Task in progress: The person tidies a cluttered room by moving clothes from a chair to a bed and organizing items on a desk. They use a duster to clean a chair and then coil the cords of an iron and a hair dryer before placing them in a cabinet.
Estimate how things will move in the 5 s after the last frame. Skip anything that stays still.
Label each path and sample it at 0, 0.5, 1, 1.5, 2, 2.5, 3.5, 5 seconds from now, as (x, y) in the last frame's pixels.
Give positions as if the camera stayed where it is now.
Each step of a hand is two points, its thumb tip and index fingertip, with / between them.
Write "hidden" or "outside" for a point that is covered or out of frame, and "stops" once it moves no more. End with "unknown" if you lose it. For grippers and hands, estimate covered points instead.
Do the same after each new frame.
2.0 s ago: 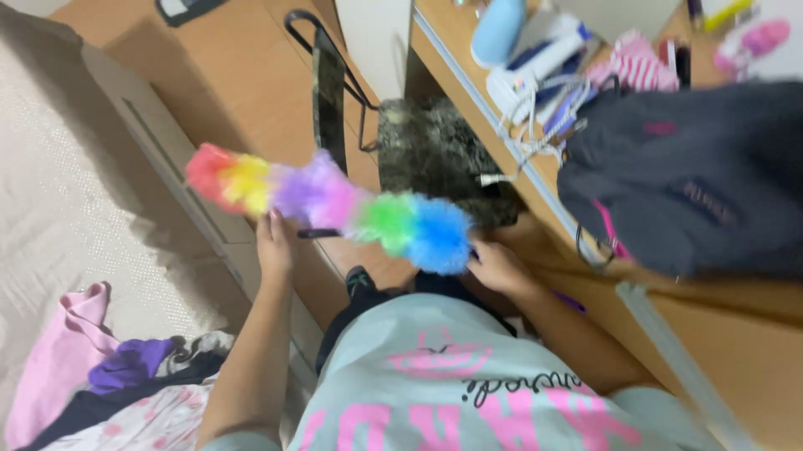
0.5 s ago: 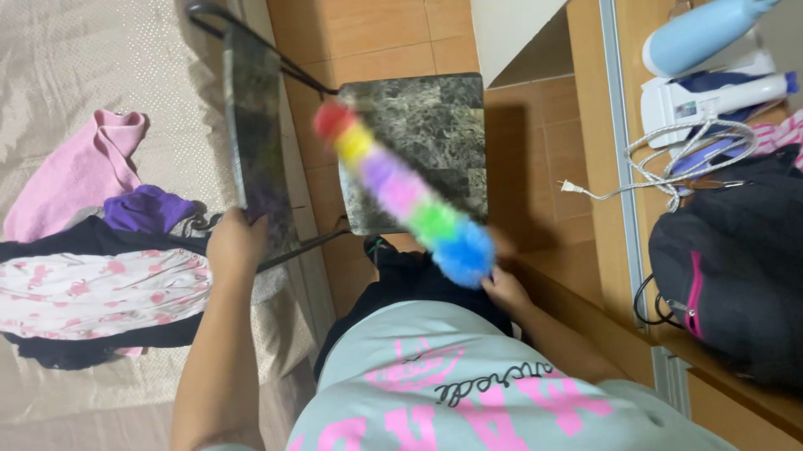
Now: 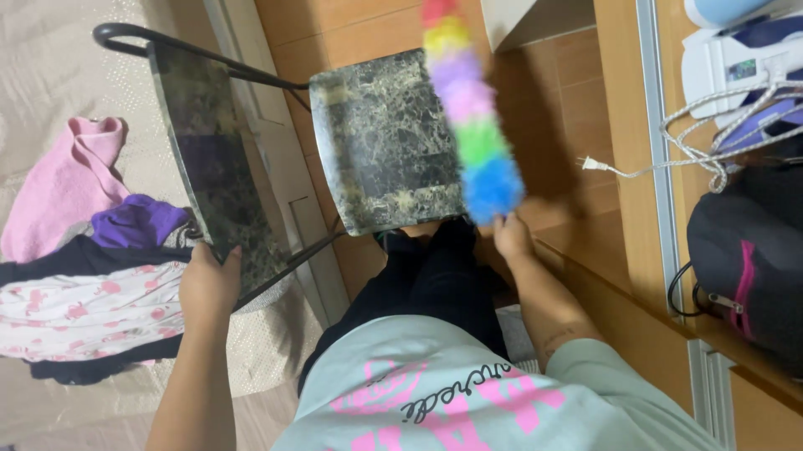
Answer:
rainbow feather duster: (470, 106) (508, 128) (540, 197) (566, 188) (469, 142) (472, 172) (551, 211) (556, 267)
marble-patterned chair: (364, 150) (387, 152) (422, 156) (410, 187) (457, 230) stops
dark backpack with pink zippers: (755, 263) (755, 263) (755, 263) (755, 263) (755, 263) (755, 263) (755, 263) outside
left hand: (238, 250)/(215, 262) (242, 252)/(219, 262) (268, 249)/(243, 259) (257, 277)/(235, 285) (480, 265)/(461, 223) (480, 254)/(490, 247) (508, 299)/(499, 278) unknown
right hand: (497, 213)/(505, 218) (529, 235)/(540, 234) (575, 297)/(582, 295) (593, 293)/(598, 292) (542, 274)/(540, 262) (497, 307)/(511, 282) (521, 346)/(532, 326) (561, 359)/(557, 351)

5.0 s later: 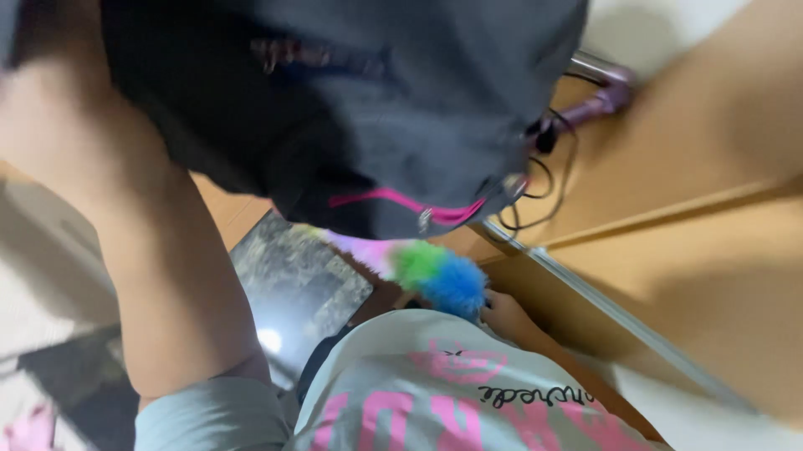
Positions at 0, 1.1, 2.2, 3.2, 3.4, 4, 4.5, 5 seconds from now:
rainbow feather duster: (374, 254) (329, 229) (250, 195) (227, 209) (227, 209) (242, 232) (262, 237) (257, 222)
dark backpack with pink zippers: (351, 100) (177, 315) (188, 302) stops
left hand: outside (170, 352)/(171, 360) (232, 370)/(264, 389) (310, 350)/(315, 355) (334, 343)/(327, 337) (384, 306)/(372, 306) (371, 331)/(368, 340) (366, 312)/(359, 317)
right hand: (477, 308)/(474, 305) (427, 261)/(436, 261) (337, 259)/(337, 244) (361, 270)/(355, 255) (386, 247)/(381, 238) (480, 272)/(475, 267) (504, 275)/(500, 269) (475, 246)/(472, 238)

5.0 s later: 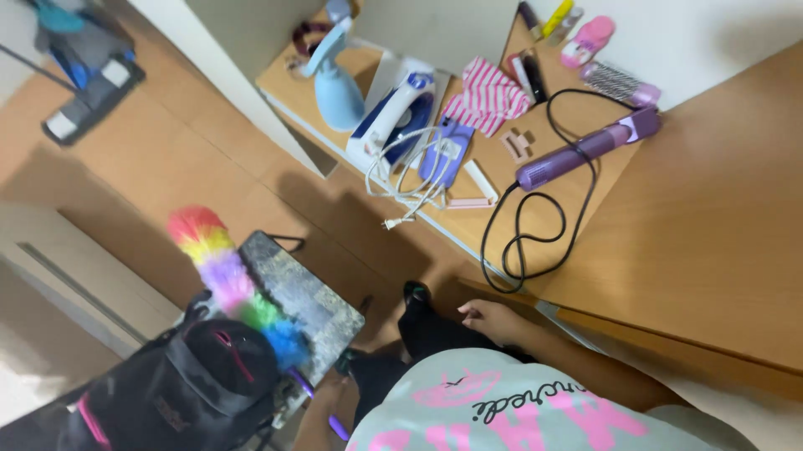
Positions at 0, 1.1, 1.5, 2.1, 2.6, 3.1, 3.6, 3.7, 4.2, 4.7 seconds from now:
rainbow feather duster: (235, 291) (192, 288) stops
blue and white corded iron: (393, 119) (388, 83) (386, 71) (370, 86) (274, 131) (218, 139) (246, 202) (268, 217) (306, 195) (215, 124)
left hand: (351, 374)/(344, 376) (333, 324)/(331, 317) (318, 320)/(318, 308) (369, 134)/(366, 120) (249, 137)/(270, 133) (169, 159)/(199, 156) (231, 259)/(218, 227) (254, 286)/(242, 247) (277, 275)/(273, 239) (217, 162)/(206, 148)
right hand: (464, 321)/(460, 310) (379, 62)/(385, 72) (387, 49)/(388, 55) (377, 156)/(376, 142) (392, 169)/(404, 163) (349, 270)/(351, 261) (389, 128)/(376, 114) (370, 96)/(358, 80) (291, 152)/(278, 152) (324, 289)/(309, 269)

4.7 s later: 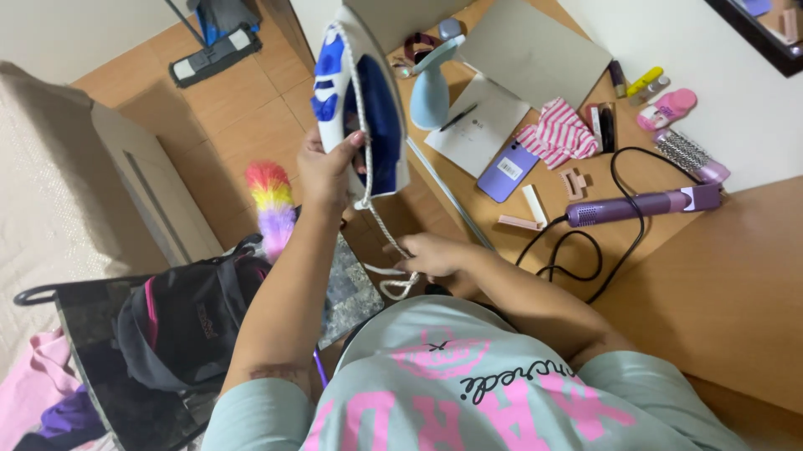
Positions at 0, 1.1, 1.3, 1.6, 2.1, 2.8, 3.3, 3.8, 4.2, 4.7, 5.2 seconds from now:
blue and white corded iron: (358, 110) (410, 204) (420, 209) (412, 206) (420, 204) (359, 186) (419, 235) (405, 161) (378, 163) (377, 167) (378, 176)
left hand: (362, 137)/(354, 125) (403, 235)/(401, 194) (422, 248)/(414, 205) (400, 246)/(398, 210) (395, 257)/(400, 217) (351, 205)/(341, 195) (387, 270)/(397, 233) (402, 187)/(392, 176) (389, 173)/(374, 167) (395, 184)/(376, 168) (403, 190)/(379, 172)
right hand: (395, 263)/(384, 246) (448, 152)/(431, 145) (443, 142)/(434, 129) (486, 160)/(477, 146) (416, 201)/(407, 205) (458, 174)/(444, 155) (439, 148)/(429, 143) (405, 274)/(399, 275) (409, 252)/(410, 238) (425, 206)/(424, 212) (434, 211)/(423, 212)

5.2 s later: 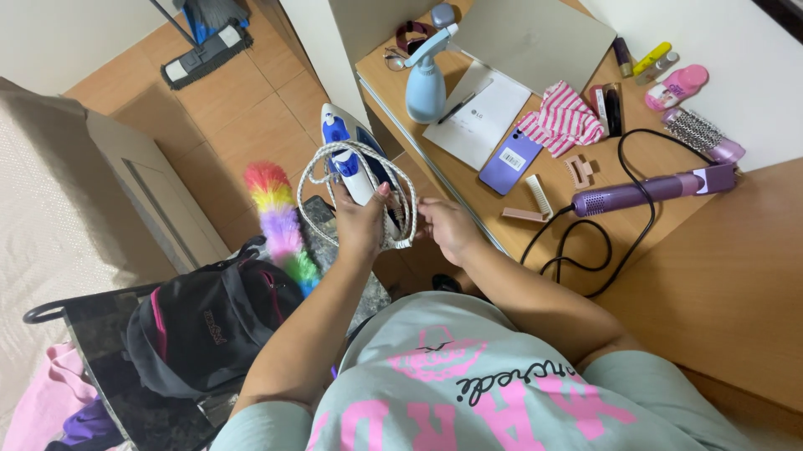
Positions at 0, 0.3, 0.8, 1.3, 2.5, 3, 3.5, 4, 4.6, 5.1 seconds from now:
blue and white corded iron: (361, 173) (360, 173) (364, 178) (364, 188) (364, 174) (366, 175) (377, 195) (397, 194) (458, 227) (524, 284)
left hand: (387, 185)/(362, 169) (387, 183)/(362, 167) (381, 187)/(369, 173) (400, 210)/(380, 181) (381, 201)/(372, 163) (379, 197)/(375, 163) (406, 206)/(385, 198) (417, 213)/(397, 201) (455, 257)/(445, 240) (502, 313)/(498, 299)
right hand: (422, 204)/(411, 206) (406, 217)/(409, 196) (414, 214)/(420, 181) (413, 214)/(417, 202) (413, 207)/(410, 190) (408, 204)/(418, 180) (398, 244)/(406, 211) (481, 308)/(479, 286) (633, 379)/(645, 366) (765, 419)/(789, 397)

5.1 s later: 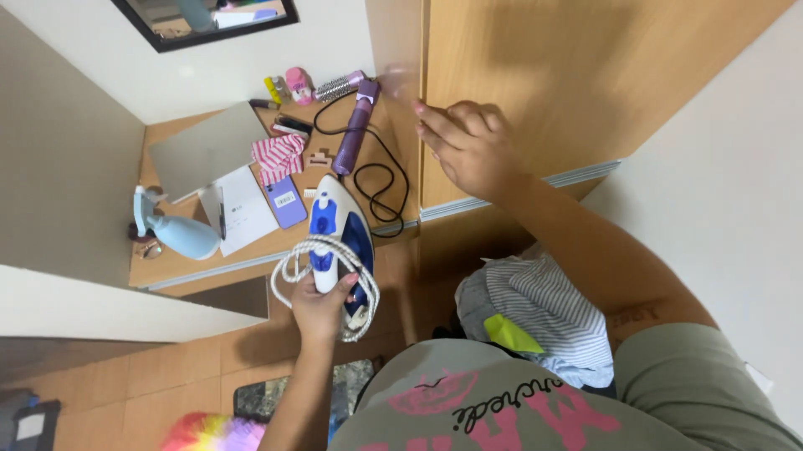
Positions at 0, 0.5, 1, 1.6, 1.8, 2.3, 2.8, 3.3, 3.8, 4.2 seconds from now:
blue and white corded iron: (338, 248) (353, 235) (339, 267) (339, 260) (357, 245) (416, 204) (438, 173) (454, 137) (427, 82) (418, 49)
wooden cabinet door: (565, 81) (565, 81) (532, 101) (539, 104) (566, 100) (686, 186) (717, 223) (737, 230) (744, 213) (739, 174)
left hand: (353, 276)/(344, 274) (365, 256)/(355, 253) (354, 295)/(344, 294) (351, 285)/(342, 282) (368, 271)/(359, 266) (422, 237)/(415, 225) (447, 210)/(442, 198) (466, 177)/(467, 168) (448, 111)/(442, 104) (433, 81)/(431, 72)
right hand: (440, 145)/(425, 128) (429, 198)/(411, 186) (436, 209)/(432, 211) (444, 221)/(438, 222) (453, 233)/(448, 234) (525, 291)/(525, 281) (594, 330)/(586, 316) (665, 317)/(647, 318) (662, 344)/(653, 341) (676, 322)/(662, 321)

